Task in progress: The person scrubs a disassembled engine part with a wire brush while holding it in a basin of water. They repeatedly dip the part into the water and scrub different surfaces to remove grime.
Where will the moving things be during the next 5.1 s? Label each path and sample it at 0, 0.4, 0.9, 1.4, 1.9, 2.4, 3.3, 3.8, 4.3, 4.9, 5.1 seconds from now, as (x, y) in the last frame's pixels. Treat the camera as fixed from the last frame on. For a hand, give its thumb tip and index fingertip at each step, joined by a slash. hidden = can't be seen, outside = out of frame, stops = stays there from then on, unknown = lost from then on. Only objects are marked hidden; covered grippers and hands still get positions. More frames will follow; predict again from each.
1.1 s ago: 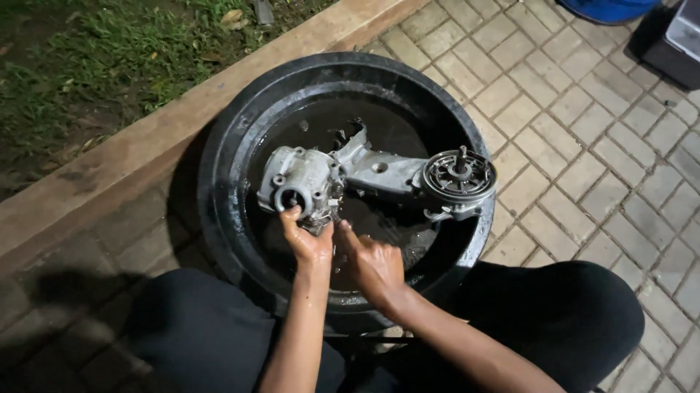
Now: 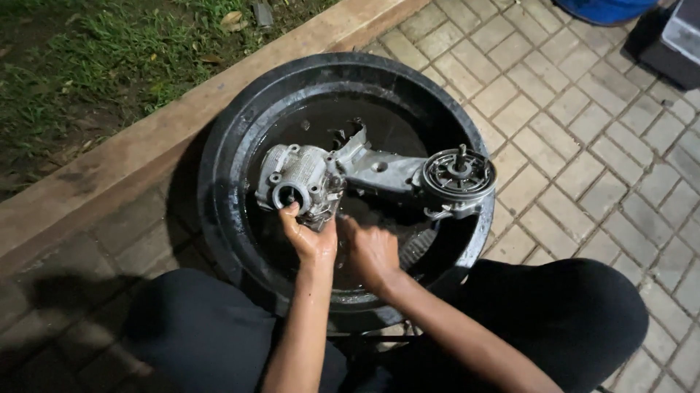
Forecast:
silver engine cylinder head: (299, 183) (284, 183) (296, 184) (297, 183) (296, 179) (286, 181) (298, 185) stops
small wire brush: (342, 216) (363, 207) (341, 215) (344, 211) (341, 211) (345, 211) (345, 212) (345, 208) (346, 208) (349, 208) (352, 207)
left hand: (297, 199)/(296, 187) (282, 199)/(281, 187) (300, 205)/(298, 192) (300, 203)/(299, 191) (304, 202)/(301, 192) (288, 204)/(284, 193) (295, 207)/(294, 193) (298, 206)/(297, 192) (305, 206)/(299, 194) stops
right hand: (348, 247)/(343, 225) (374, 241)/(369, 222) (339, 238)/(352, 242) (346, 248)/(351, 235) (346, 252)/(350, 235) (364, 238)/(367, 236) (356, 239)/(348, 227) (355, 239)/(349, 224) (352, 239)/(350, 225) (357, 240)/(359, 234) (362, 242)/(363, 238)

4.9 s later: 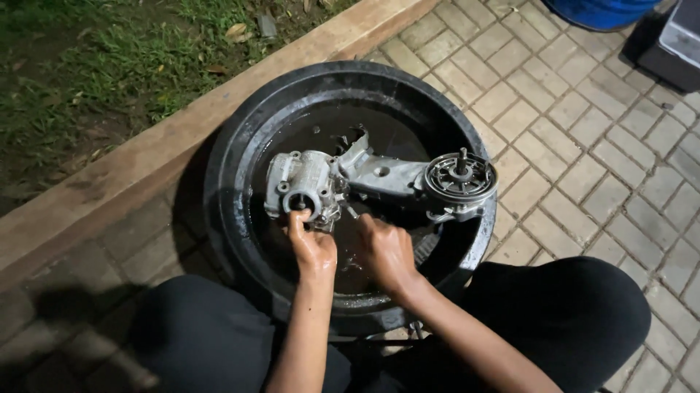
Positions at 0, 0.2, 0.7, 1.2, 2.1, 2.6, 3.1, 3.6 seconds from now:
silver engine cylinder head: (304, 189) (305, 188) (309, 191) (303, 188) (291, 192) (290, 191) (294, 192) (287, 188)
small wire brush: (351, 212) (354, 211) (357, 221) (361, 215) (338, 222) (334, 221) (338, 221) (349, 207)
right hand: (359, 243)/(361, 237) (363, 245)/(365, 241) (366, 244)/(372, 241) (378, 237)/(372, 224) (339, 257)/(342, 245) (334, 252)/(342, 244) (333, 250)/(341, 238) (358, 227)/(354, 224)

